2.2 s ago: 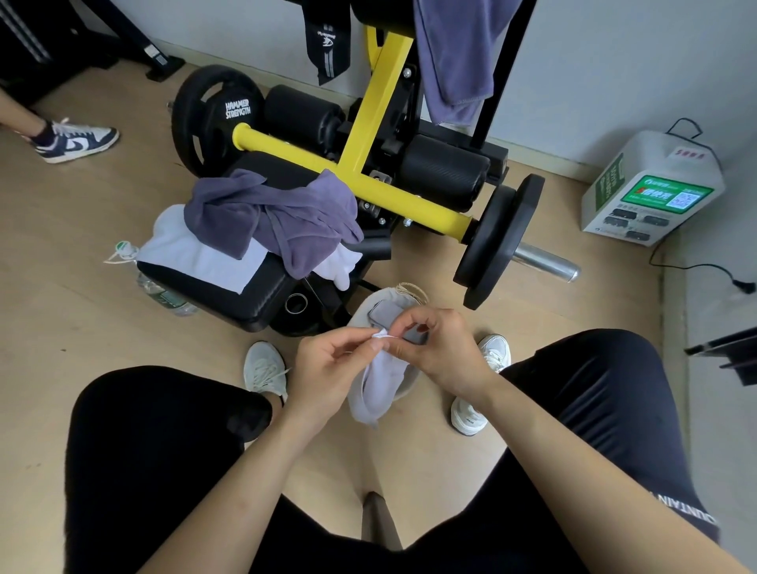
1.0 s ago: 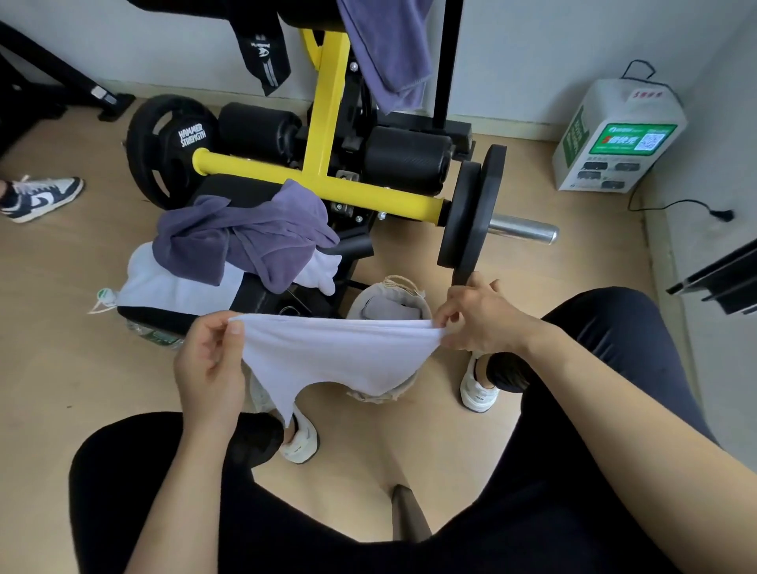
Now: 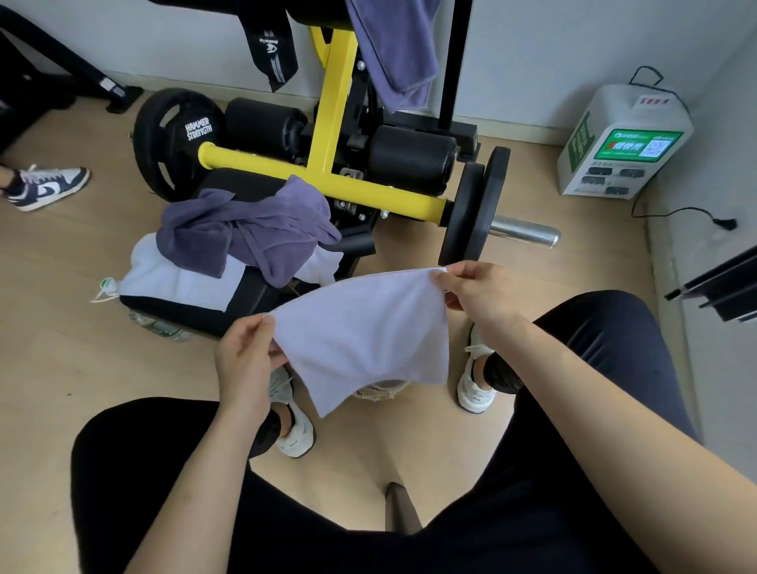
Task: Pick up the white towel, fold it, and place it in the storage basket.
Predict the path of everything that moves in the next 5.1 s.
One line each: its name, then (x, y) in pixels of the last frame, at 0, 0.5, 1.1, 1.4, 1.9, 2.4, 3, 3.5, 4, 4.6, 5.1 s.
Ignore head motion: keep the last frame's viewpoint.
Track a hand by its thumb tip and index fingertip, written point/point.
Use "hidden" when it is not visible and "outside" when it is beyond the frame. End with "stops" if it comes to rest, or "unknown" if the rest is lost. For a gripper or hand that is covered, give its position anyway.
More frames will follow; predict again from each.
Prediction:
white towel: (364, 333) (367, 340) (373, 352) (377, 347) (363, 346) (363, 371) (408, 310) (391, 308) (368, 338) (377, 345) (382, 352)
left hand: (269, 321)/(276, 317) (353, 338)/(355, 333) (344, 342)/(361, 332) (359, 385)/(335, 306) (348, 337)/(343, 328) (351, 347)/(347, 333) (368, 375)/(363, 367) (321, 327)/(329, 321) (352, 334)/(346, 326) (342, 333)/(346, 317) (360, 351)/(350, 336)
right hand: (436, 274)/(439, 281) (375, 321)/(375, 324) (378, 335)/(384, 329) (391, 327)/(393, 322) (415, 318)/(412, 311) (361, 340)/(362, 332) (433, 252)/(436, 245) (453, 255)/(460, 221) (383, 324)/(374, 302) (382, 327)/(379, 309) (394, 320)/(385, 310)

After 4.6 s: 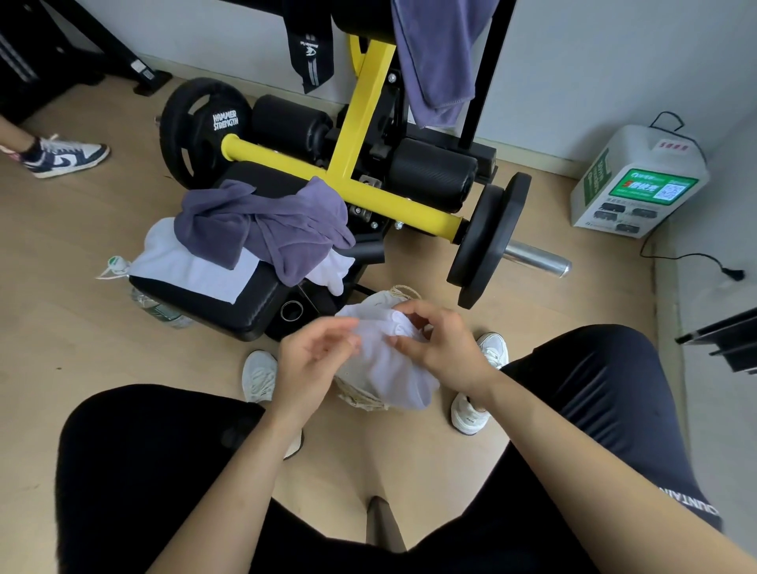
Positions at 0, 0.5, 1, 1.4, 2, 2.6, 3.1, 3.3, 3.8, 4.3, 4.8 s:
white towel: (386, 355) (389, 363) (368, 381) (375, 365) (370, 360) (385, 347) (388, 329) (389, 327) (384, 332) (385, 342) (387, 341)
left hand: (352, 340)/(358, 324) (367, 359)/(358, 343) (352, 338)/(346, 335) (356, 350)/(340, 320) (356, 363)/(343, 322) (381, 378)/(377, 317) (355, 343)/(352, 311) (363, 345)/(358, 309) (355, 333)/(350, 345) (392, 372)/(388, 311) (394, 358)/(378, 320)
right hand: (392, 337)/(391, 319) (405, 332)/(397, 322) (388, 365)/(359, 337) (400, 343)/(388, 314) (379, 356)/(375, 315) (403, 313)/(406, 314) (419, 308)/(419, 313) (422, 306)/(418, 312) (412, 305)/(405, 298) (405, 308)/(406, 279) (396, 338)/(396, 304)

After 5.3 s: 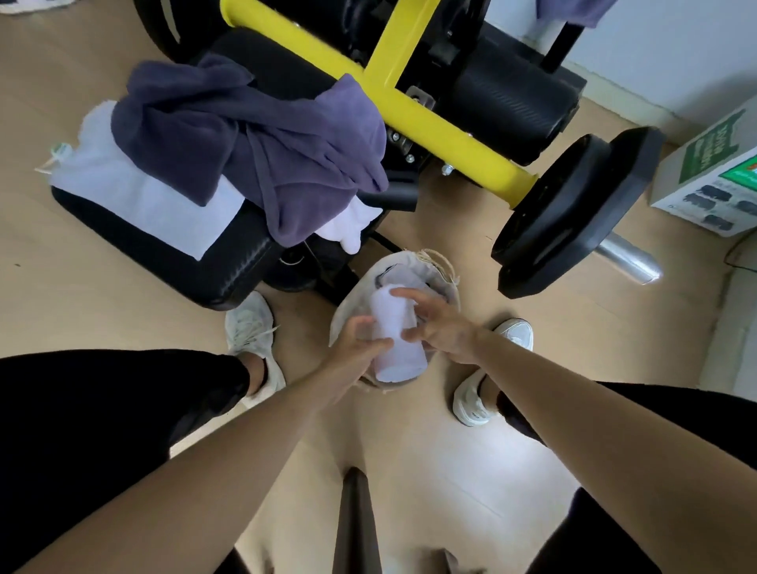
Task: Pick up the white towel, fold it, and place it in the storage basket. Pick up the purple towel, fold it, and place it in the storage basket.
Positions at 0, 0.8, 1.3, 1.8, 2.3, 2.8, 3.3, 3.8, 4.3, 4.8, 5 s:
white towel: (396, 334) (391, 314) (394, 320) (397, 319) (394, 327) (385, 319) (390, 326) (397, 327) stops
purple towel: (254, 142) (254, 142) (254, 142) (254, 142) (254, 142) (254, 142) (254, 142) (254, 142) (236, 76) (406, 191) (458, 343)
left hand: (395, 341)/(376, 321) (409, 325)/(379, 307) (410, 335)/(379, 308) (405, 335)/(376, 304) (364, 327)/(368, 314) (336, 368)/(341, 336) (341, 363)/(344, 344) (260, 220)/(247, 177) (241, 222)/(195, 181) (265, 256)/(260, 218) (416, 414)/(404, 303)
right hand: (401, 340)/(389, 293) (401, 325)/(383, 290) (409, 324)/(384, 296) (432, 330)/(414, 306) (422, 309)/(414, 293) (389, 363)/(377, 326) (395, 328)/(388, 318) (328, 205)/(331, 148) (396, 38)/(384, 32) (555, 85)/(545, 68) (534, 194)/(523, 191)

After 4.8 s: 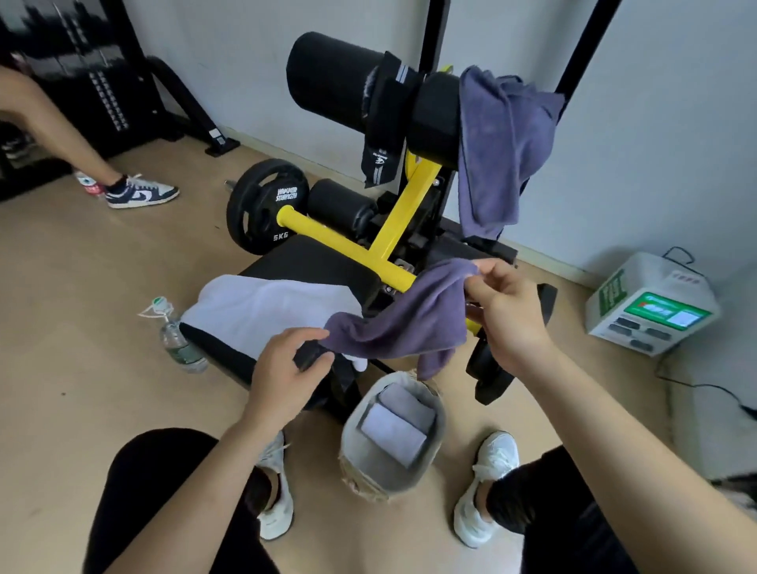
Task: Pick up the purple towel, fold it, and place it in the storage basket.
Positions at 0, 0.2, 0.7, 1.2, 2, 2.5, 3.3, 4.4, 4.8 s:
purple towel: (412, 317) (433, 375) (445, 462) (425, 451) (383, 460) (392, 468) (352, 425) (390, 482) (425, 433)
left hand: (327, 357)/(328, 335) (421, 428)/(411, 372) (428, 454)/(423, 461) (408, 433)/(412, 427) (370, 408)/(354, 436) (392, 433)/(387, 445) (333, 380)/(336, 393) (383, 444)/(390, 427) (370, 442)/(368, 444)
right hand: (465, 279)/(459, 274) (465, 320)/(460, 318) (462, 408)/(465, 408) (450, 410)/(453, 400) (410, 424)/(400, 423) (412, 420)/(419, 411) (431, 439)/(431, 439) (412, 430)/(412, 433) (493, 376)/(489, 381)

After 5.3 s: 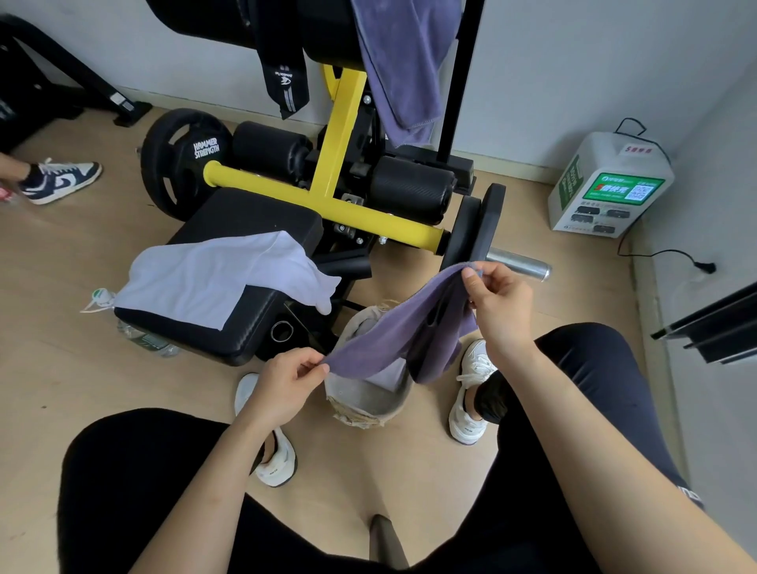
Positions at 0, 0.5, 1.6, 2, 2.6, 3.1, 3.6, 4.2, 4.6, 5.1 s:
purple towel: (408, 328) (351, 377) (357, 387) (346, 408) (323, 369) (328, 363) (346, 343) (368, 363) (355, 372) (342, 369)
left hand: (324, 368)/(329, 372) (326, 336)/(331, 345) (343, 357)/(350, 350) (327, 370)/(333, 374) (247, 336)/(257, 329) (235, 332)/(239, 324) (245, 334)/(249, 327) (316, 339)/(318, 336) (353, 349)/(351, 336) (329, 357)/(331, 346)
right hand: (467, 270)/(463, 271) (387, 332)/(392, 307) (369, 347)/(358, 331) (351, 377)/(350, 372) (407, 361)/(407, 353) (422, 345)/(418, 340) (437, 298)/(444, 298) (401, 313)/(404, 319) (370, 353)/(357, 340) (382, 345)/(381, 287)

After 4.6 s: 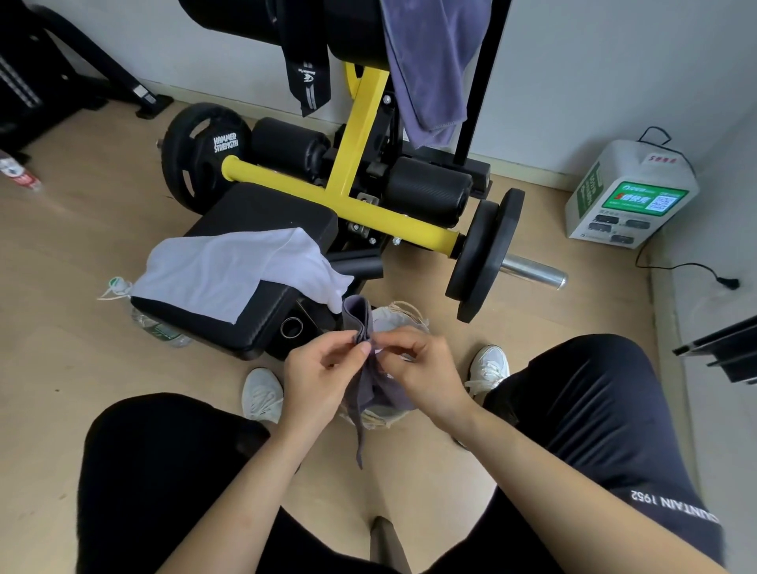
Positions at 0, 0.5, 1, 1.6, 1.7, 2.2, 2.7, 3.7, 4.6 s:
purple towel: (367, 373) (354, 369) (361, 368) (381, 376) (380, 372) (337, 338) (352, 334) (371, 371) (363, 388)
left hand: (365, 349)/(364, 336) (342, 357)/(344, 345) (308, 348)/(311, 342) (376, 341)/(372, 338) (367, 334)/(367, 333) (261, 296)/(266, 296) (253, 309)/(256, 313) (372, 355)/(364, 348) (341, 357)/(350, 355)
right hand: (382, 354)/(370, 341) (395, 347)/(396, 288) (393, 330)/(392, 325) (390, 347)/(390, 340) (392, 358)/(393, 350) (419, 376)/(419, 368) (446, 308)/(449, 310) (382, 343)/(371, 336) (391, 377)/(397, 361)

